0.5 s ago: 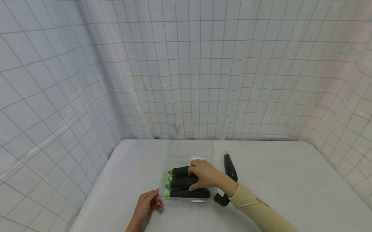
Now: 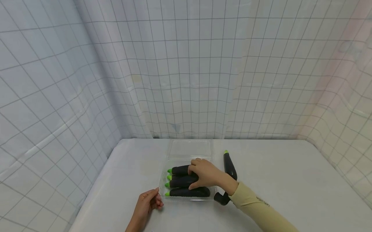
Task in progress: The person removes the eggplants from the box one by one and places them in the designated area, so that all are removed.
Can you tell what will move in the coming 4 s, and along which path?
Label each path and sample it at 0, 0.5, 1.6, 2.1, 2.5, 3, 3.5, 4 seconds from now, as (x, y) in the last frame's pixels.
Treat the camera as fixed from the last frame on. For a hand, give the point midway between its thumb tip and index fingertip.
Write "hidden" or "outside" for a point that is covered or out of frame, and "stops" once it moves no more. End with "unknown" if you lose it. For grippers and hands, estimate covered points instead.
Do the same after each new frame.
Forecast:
dark purple eggplant with green stem: (188, 181) (187, 181) (187, 180) (186, 179) (185, 178) (186, 173) (189, 166) (197, 157)
right hand: (184, 182) (184, 181) (184, 180) (184, 179) (184, 178) (184, 175) (187, 169) (195, 160)

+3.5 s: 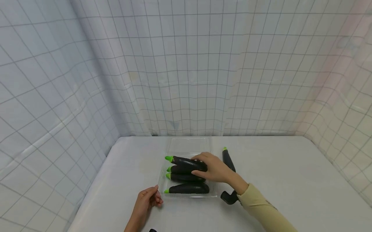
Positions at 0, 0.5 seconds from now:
dark purple eggplant with green stem: (188, 164) (196, 155)
right hand: (186, 166) (194, 158)

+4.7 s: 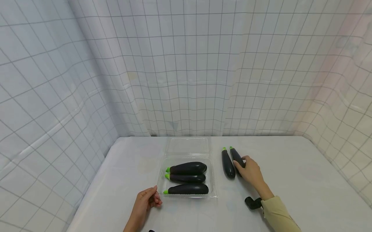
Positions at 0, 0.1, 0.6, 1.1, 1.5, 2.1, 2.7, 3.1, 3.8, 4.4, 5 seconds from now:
right hand: (232, 160) (233, 160) (233, 160) (234, 160) (235, 160) (233, 157) (214, 153) (193, 158) (182, 164) (180, 167) (181, 168)

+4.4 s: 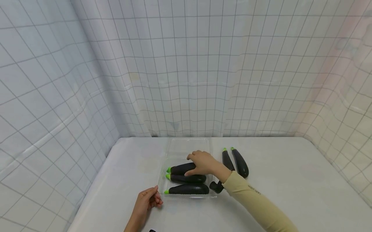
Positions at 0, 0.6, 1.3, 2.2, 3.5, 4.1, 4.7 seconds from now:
dark purple eggplant with green stem: (188, 168) (188, 168) (188, 168) (185, 161) (193, 147) (201, 144) (212, 139)
right hand: (181, 167) (181, 168) (181, 169) (180, 163) (188, 150) (195, 146) (206, 142)

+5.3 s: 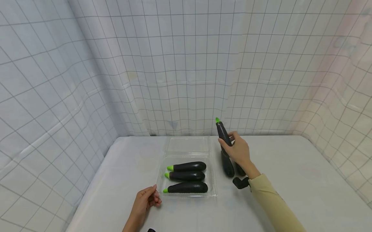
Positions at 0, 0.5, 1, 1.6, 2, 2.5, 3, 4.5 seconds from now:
dark purple eggplant with green stem: (224, 136) (235, 136) (243, 143) (247, 152) (248, 156) stops
right hand: (218, 138) (228, 138) (237, 144) (241, 151) (242, 155) (241, 157) stops

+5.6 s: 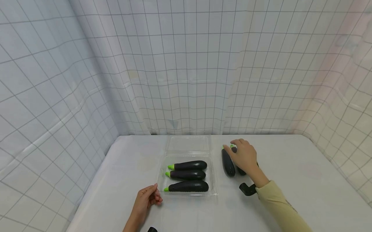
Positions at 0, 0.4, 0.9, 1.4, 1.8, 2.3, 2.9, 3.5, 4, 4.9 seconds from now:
right hand: (221, 145) (209, 147) (196, 152) (186, 161) (181, 166) (180, 170) (180, 172) stops

